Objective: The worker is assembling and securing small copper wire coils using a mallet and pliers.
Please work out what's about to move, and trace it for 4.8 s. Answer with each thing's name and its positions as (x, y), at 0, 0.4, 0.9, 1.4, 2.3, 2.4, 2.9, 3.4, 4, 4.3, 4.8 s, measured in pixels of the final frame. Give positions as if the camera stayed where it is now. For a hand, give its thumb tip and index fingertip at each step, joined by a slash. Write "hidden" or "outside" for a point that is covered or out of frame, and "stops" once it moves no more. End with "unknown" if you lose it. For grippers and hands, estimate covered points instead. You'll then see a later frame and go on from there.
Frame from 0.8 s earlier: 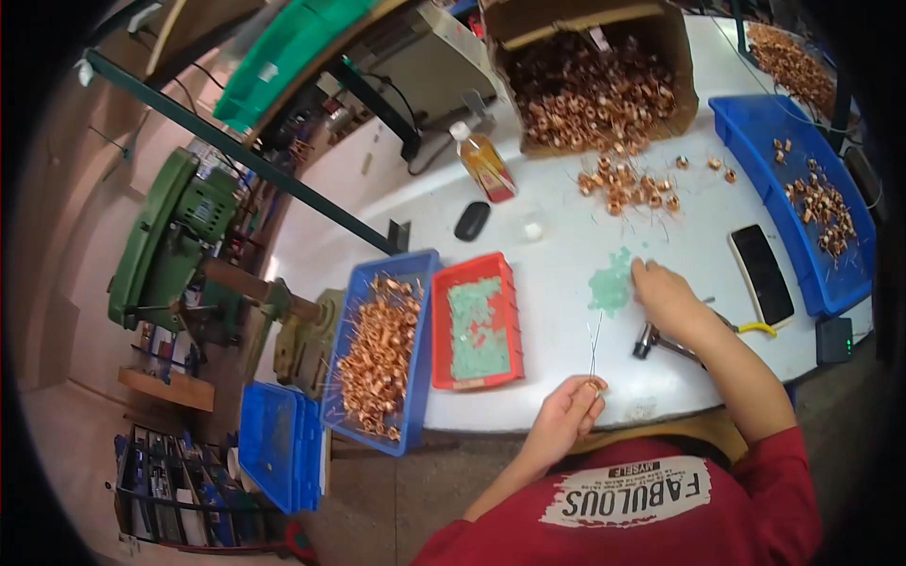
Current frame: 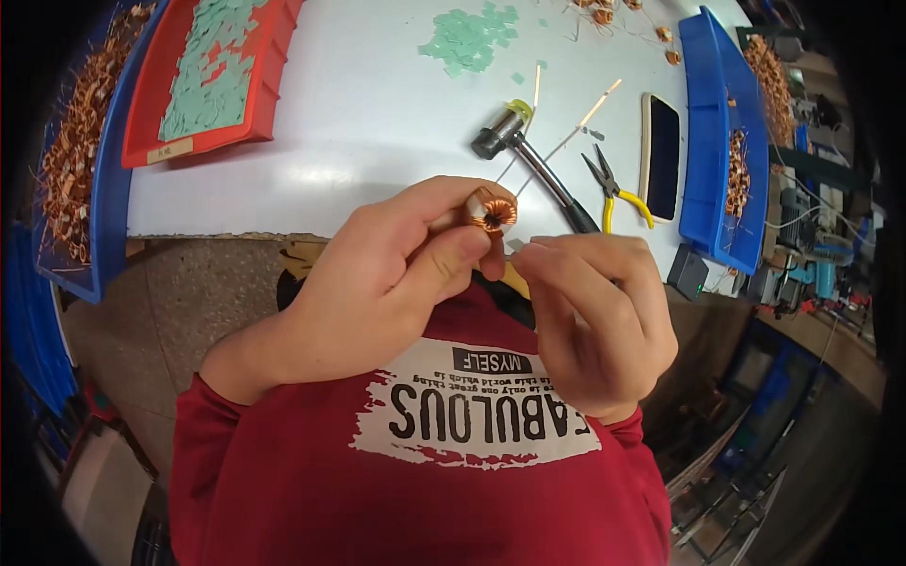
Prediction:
copper wire coil with long leads: (493, 212) (500, 215) (505, 222) (510, 229) (390, 198) (363, 192) (381, 201) (377, 205) (337, 246) (322, 246) (358, 226)
mallet with yellow and black head: (535, 161) (535, 161) (535, 161) (535, 161) (546, 166) (572, 170) (626, 203) (599, 228) (539, 243) (475, 247) (514, 234)
small pale green insulating piece: (514, 258) (509, 242) (505, 240) hidden hidden hidden hidden hidden hidden hidden hidden
right hand: (530, 273)/(530, 256) (508, 283)/(516, 258) (505, 288)/(514, 256) (511, 273)/(518, 247) (570, 221)/(583, 199) (579, 231)/(589, 214) (611, 253)/(578, 252) (572, 282)/(546, 276) (527, 288)/(527, 279) (476, 281)/(483, 272) (500, 262)/(505, 258)

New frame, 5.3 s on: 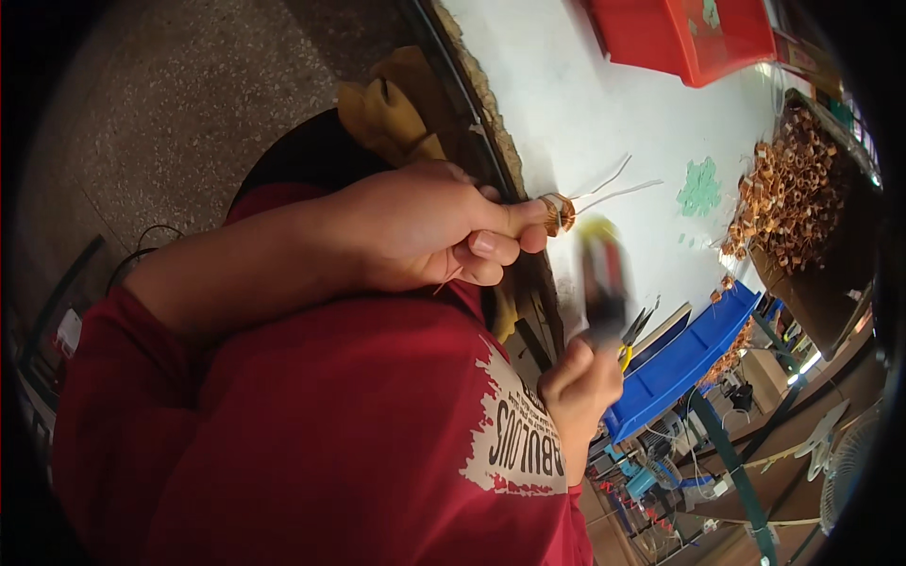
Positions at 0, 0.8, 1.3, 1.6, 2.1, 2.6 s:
copper wire coil with long leads: (556, 214) (649, 257) (676, 396) (665, 398) (653, 371) (663, 396)
mallet with yellow and black head: (600, 323) (621, 251) (695, 388) stops
left hand: (537, 205)/(552, 223) (621, 278)/(605, 271) (668, 409)/(674, 392) (656, 408)/(662, 394) (651, 373)/(652, 359) (687, 300)/(699, 277)
right hand: (568, 322)/(571, 324) (603, 290)/(610, 301) (669, 408)/(688, 381) (658, 408)/(680, 384) (648, 385)/(665, 361) (665, 408)/(678, 380)

